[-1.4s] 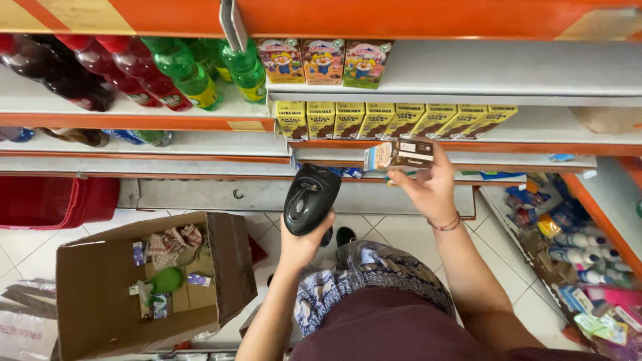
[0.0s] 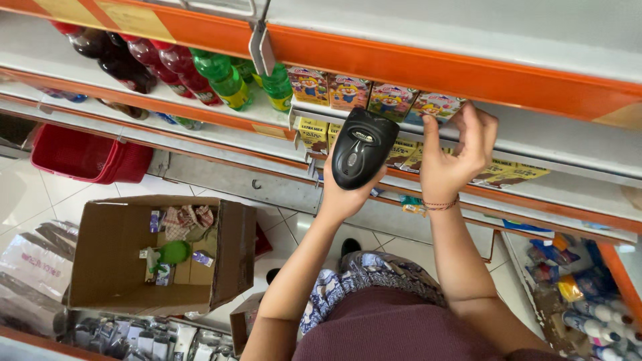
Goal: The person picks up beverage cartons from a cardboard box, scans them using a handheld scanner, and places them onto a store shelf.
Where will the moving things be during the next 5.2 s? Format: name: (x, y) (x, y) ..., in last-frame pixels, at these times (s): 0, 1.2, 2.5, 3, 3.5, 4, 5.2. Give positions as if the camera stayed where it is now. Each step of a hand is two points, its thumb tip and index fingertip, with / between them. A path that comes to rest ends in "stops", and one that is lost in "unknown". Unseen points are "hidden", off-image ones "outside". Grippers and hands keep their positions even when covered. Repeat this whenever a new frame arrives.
black handheld barcode scanner: (361, 148) (214, 307) (175, 241) (181, 254) (170, 251) (133, 273) (183, 222)
green and brown chocolate drink carton: (144, 254) (144, 254) (144, 254) (144, 254) (167, 231) (114, 250) (209, 182)
left hand: (384, 168)/(365, 134) (233, 309)/(224, 308) (185, 247)/(177, 248) (190, 258)/(180, 265) (180, 254)/(164, 261) (139, 266)/(138, 267) (196, 229)/(189, 227)
right hand: (429, 116)/(464, 99) (240, 251)/(230, 245) (162, 224)/(157, 223) (153, 236)/(143, 226) (180, 223)/(180, 217) (140, 246)/(132, 246) (231, 187)/(218, 174)

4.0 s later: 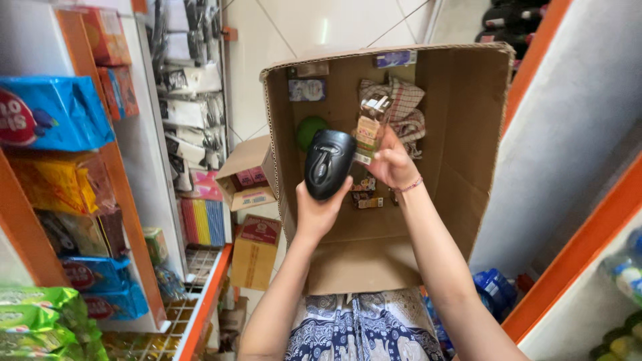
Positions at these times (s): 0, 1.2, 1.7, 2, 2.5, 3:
black handheld barcode scanner: (328, 163) outside outside outside outside outside
green and brown chocolate drink carton: (370, 128) outside outside outside outside outside
left hand: (349, 180)/(341, 167) outside outside outside outside outside
right hand: (376, 156)/(363, 119) outside/(580, 350) outside outside outside outside

